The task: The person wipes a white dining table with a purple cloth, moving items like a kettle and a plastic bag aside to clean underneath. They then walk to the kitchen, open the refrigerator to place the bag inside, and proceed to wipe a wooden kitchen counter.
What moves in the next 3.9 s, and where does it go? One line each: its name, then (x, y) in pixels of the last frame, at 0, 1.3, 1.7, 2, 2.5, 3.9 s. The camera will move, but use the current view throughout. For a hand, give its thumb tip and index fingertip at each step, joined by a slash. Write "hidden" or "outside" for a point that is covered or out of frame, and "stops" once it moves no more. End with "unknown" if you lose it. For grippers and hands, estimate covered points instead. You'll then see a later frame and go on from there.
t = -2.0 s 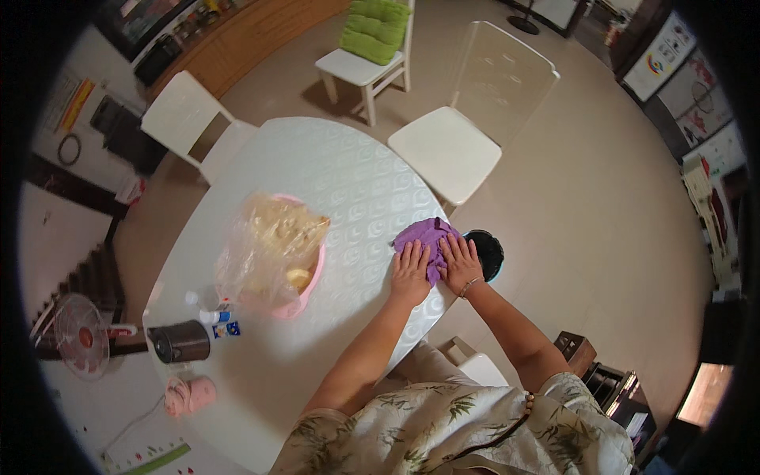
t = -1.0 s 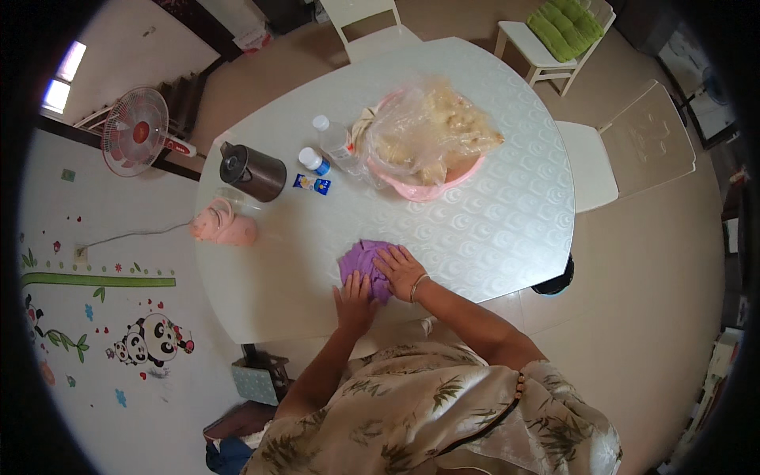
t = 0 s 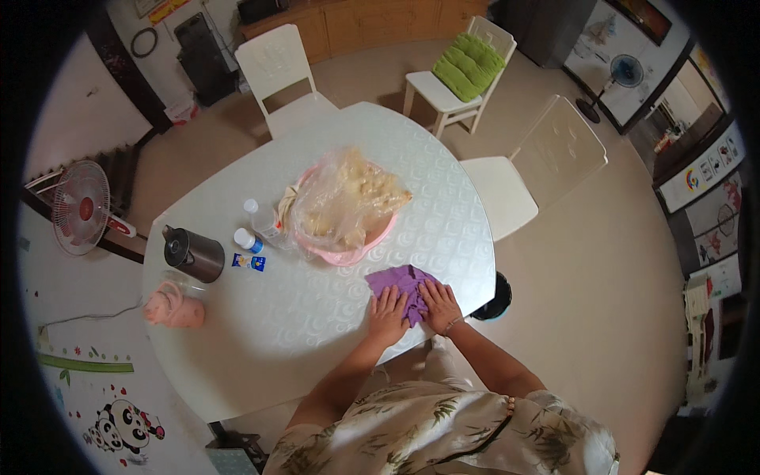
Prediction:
purple cloth: (405, 290) (431, 256) (434, 262) (434, 262) (434, 262) (467, 212)
pink basket with plastic bag of flatbread: (344, 208) (344, 208) (345, 206) (344, 206) (387, 205) (402, 202)
left hand: (406, 321)/(405, 293) (439, 289)/(433, 265) (313, 265)/(311, 259) (324, 258)/(311, 250) (365, 255)/(343, 244) (352, 234)/(345, 225)
right hand: (422, 312)/(422, 285) (449, 272)/(445, 244) (409, 182)/(396, 188) (387, 180)/(379, 190) (428, 186)/(420, 197) (475, 206)/(468, 195)

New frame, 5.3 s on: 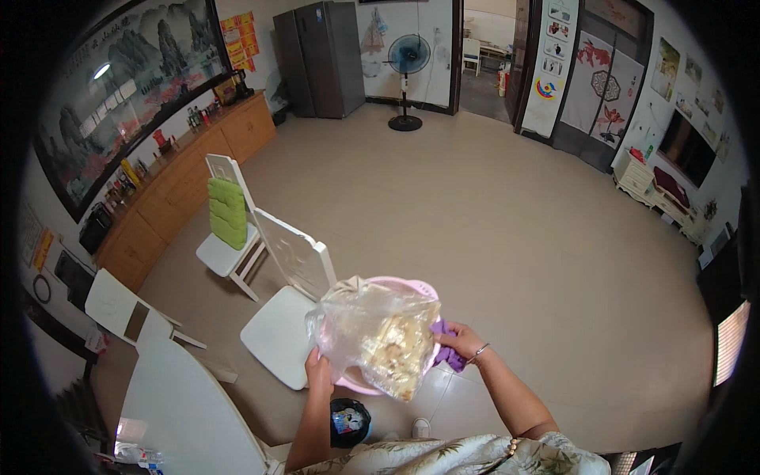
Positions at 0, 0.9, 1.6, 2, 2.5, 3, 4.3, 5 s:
purple cloth: (446, 344) (444, 180) (366, 123) (344, 109) (317, 100) (302, 93) (321, 60) (304, 71)
pink basket with plastic bag of flatbread: (378, 335) (390, 154) (324, 118) (311, 106) (292, 95) (282, 87) (290, 72) (287, 72)
gray refrigerator door with display panel: (322, 59) (322, 59) (322, 59) (322, 59) (322, 59) (322, 59) (327, 42) (309, 43)
left hand: (326, 354)/(328, 342) (343, 157)/(358, 159) (303, 128)/(303, 128) (291, 114)/(297, 117) (279, 102)/(278, 104) (275, 91)/(275, 93) (281, 77)/(282, 77) (277, 75)/(279, 76)
right hand: (434, 337)/(431, 332) (434, 162)/(432, 162) (352, 112)/(353, 114) (334, 100)/(334, 100) (310, 89)/(310, 90) (296, 84)/(297, 86) (312, 59)/(314, 57) (302, 65)/(305, 62)

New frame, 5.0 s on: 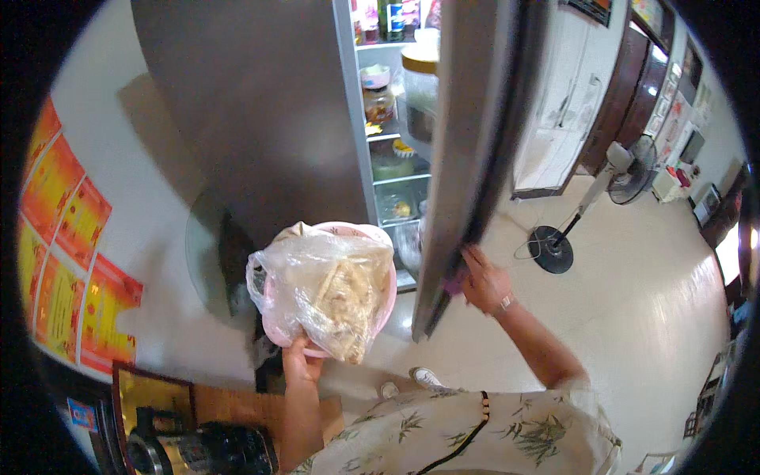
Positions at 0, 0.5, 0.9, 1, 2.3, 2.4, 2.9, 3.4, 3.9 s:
purple cloth: (455, 281) (518, 341) (431, 362) (426, 353) (380, 324) (382, 323) (386, 279) (398, 219) (388, 126)
pink basket with plastic bag of flatbread: (327, 290) (337, 287) (347, 287) (349, 288) (356, 248) (355, 244) (357, 193) (365, 127) (380, 78)
gray refrigerator door with display panel: (481, 148) (573, 195) (581, 160) stops
left hand: (304, 334)/(303, 323) (306, 322)/(312, 314) (313, 318)/(318, 307) (317, 320)/(321, 305) (325, 274)/(333, 260) (325, 269)/(332, 256) (320, 213)/(328, 206) (322, 149)/(329, 143) (327, 103)/(332, 98)
right hand: (466, 276)/(465, 250) (536, 334)/(556, 312) (448, 350)/(453, 338) (438, 330)/(441, 322) (388, 294)/(387, 291) (389, 292)/(390, 289) (395, 246)/(392, 245) (417, 181)/(409, 185) (403, 94)/(400, 100)

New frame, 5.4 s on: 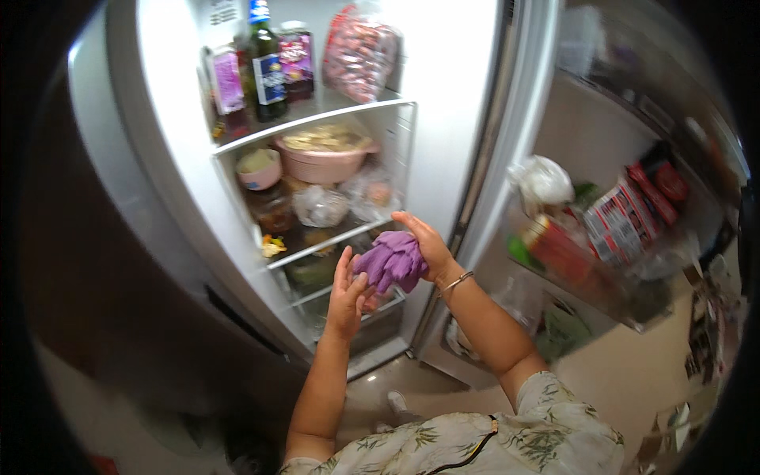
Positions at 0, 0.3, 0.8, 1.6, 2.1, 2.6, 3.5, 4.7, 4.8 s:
purple cloth: (391, 261) (447, 320) (461, 373) outside (526, 470) (636, 420) (666, 441) hidden hidden
gray refrigerator door with display panel: (594, 214) (594, 214) (536, 229) (546, 277) (348, 310) stops
left hand: (363, 274)/(350, 249) (444, 325)/(439, 297) (457, 378)/(448, 356) outside/(500, 465) outside/(476, 469) (626, 407)/(634, 407) (667, 433)/(667, 435) unknown
right hand: (406, 214)/(393, 213) (493, 339)/(503, 301) (625, 295)/(609, 287) (535, 463)/(539, 444) (577, 444)/(570, 444) (651, 422)/(649, 414) (671, 440)/(670, 438) unknown

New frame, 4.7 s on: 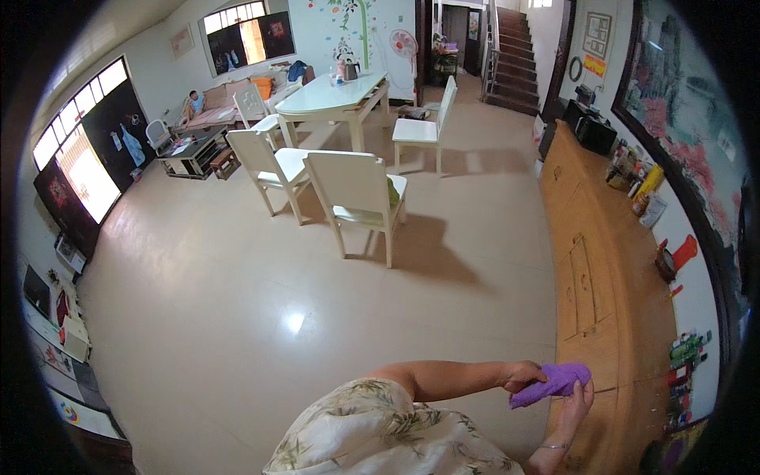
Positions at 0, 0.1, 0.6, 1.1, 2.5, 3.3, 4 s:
purple cloth: (553, 381) (569, 402) outside outside (616, 439) (615, 446) (623, 373)
left hand: (548, 380)/(551, 384) (565, 397)/(569, 391) outside/(585, 467) outside (599, 433)/(599, 423) (595, 448)/(599, 436) (586, 418)/(587, 407)
right hand: (578, 380)/(579, 370) (588, 412)/(591, 399) outside outside (624, 441)/(629, 434) (601, 457)/(613, 444) (615, 386)/(621, 373)

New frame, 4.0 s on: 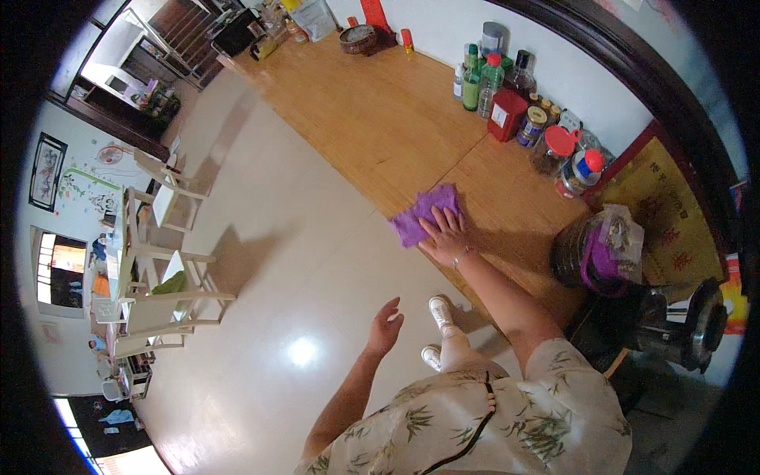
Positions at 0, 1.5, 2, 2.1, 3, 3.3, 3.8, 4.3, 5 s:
purple cloth: (425, 215) (364, 148) (385, 159) (389, 137) (427, 84) (446, 130) (426, 152) (403, 177) (419, 130)
left hand: (402, 315)/(397, 298) (333, 253)/(327, 236) (316, 254)/(308, 242) (315, 255)/(307, 244) (297, 236)/(292, 229) (312, 196)/(311, 186) (296, 214)/(298, 202) (351, 203)/(361, 183) (307, 214)/(303, 196)
right hand: (423, 243)/(424, 217) (356, 170)/(363, 151) (373, 175)/(380, 156) (379, 152)/(385, 135) (415, 94)/(425, 82) (430, 143)/(444, 132) (405, 161)/(424, 148) (390, 194)/(403, 178) (394, 147)/(412, 131)

